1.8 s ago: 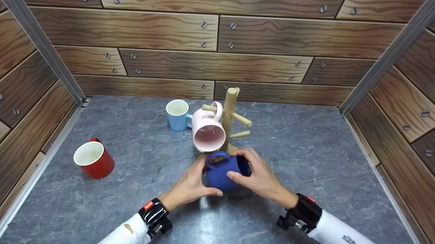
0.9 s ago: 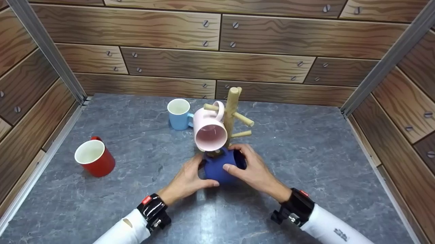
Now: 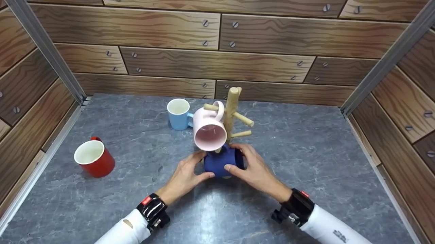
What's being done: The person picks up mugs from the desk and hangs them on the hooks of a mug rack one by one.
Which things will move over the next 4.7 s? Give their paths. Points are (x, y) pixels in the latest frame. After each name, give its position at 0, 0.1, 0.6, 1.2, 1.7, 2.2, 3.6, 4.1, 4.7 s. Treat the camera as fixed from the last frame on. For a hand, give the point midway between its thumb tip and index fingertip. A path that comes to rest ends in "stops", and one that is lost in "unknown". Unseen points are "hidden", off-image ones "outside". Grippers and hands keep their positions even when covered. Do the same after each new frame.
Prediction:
wooden mug rack: (229, 125) (229, 125) (229, 125) (229, 125) (229, 125) (229, 125) (233, 129) (235, 132) (236, 133)
left hand: (218, 164) (218, 164) (217, 164) (216, 163) (215, 161) (221, 158) (221, 149) (217, 144) (217, 142)
right hand: (234, 158) (234, 158) (234, 157) (239, 157) (256, 146) (256, 136) (258, 147) (255, 156) (253, 160)

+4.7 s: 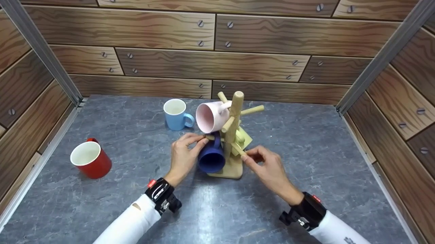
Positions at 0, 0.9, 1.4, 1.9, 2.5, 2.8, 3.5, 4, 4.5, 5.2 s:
red mug: (91, 160) (91, 160) (91, 160) (91, 160) (91, 160) (97, 157) (96, 157) (124, 146) (155, 147) (187, 156)
left hand: (213, 141) (182, 148) (146, 140) (118, 142) (111, 148) (106, 149) (106, 152) (139, 145) (170, 143) (197, 155)
right hand: (249, 159) (264, 151) (266, 150) (266, 152) (266, 153) (266, 153) (266, 152) (267, 149) (267, 147) (231, 158)

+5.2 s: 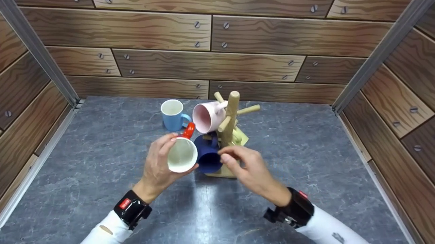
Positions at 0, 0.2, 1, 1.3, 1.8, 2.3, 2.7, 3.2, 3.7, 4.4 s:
red mug: (182, 153) (187, 155) (195, 158) (196, 157) (206, 164) (221, 176) (227, 179) (230, 170) (242, 171) (252, 167)
left hand: (194, 155) (198, 155) (210, 166) (216, 172) (219, 182) (219, 154) (228, 160) (226, 157) (234, 161) (245, 160)
right hand: (228, 158) (219, 151) (219, 148) (220, 151) (226, 155) (233, 162) (236, 165) (241, 160) (254, 166) (261, 161)

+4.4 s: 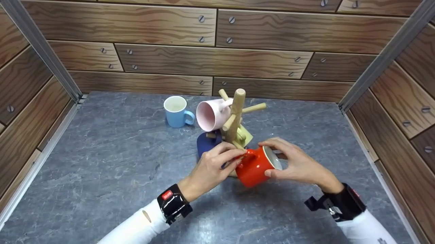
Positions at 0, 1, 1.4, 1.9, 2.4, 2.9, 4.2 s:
red mug: (256, 167) (252, 163) (247, 161) (241, 161) stops
left hand: (250, 159) (247, 157) (244, 154) (235, 157) (211, 150) (193, 143) (186, 110)
right hand: (266, 160) (261, 157) (257, 156) (254, 158) (255, 156) (262, 151) (274, 143)

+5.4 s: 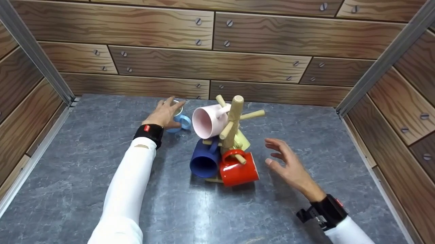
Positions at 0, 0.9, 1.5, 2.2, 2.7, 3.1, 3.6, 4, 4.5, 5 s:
light blue mug: (177, 119) (170, 124) (168, 121) (169, 131) (187, 150) (198, 159) (203, 163) (206, 159) (211, 153) (214, 151)
left hand: (191, 117) (184, 121) (180, 110) (177, 118) (194, 133) (204, 142) (210, 145) (211, 141) (215, 136) (215, 138)
right hand: (270, 151) (275, 151) (272, 151) (272, 152) (261, 157) (244, 158) (232, 160) (234, 155) (239, 145) (243, 136)

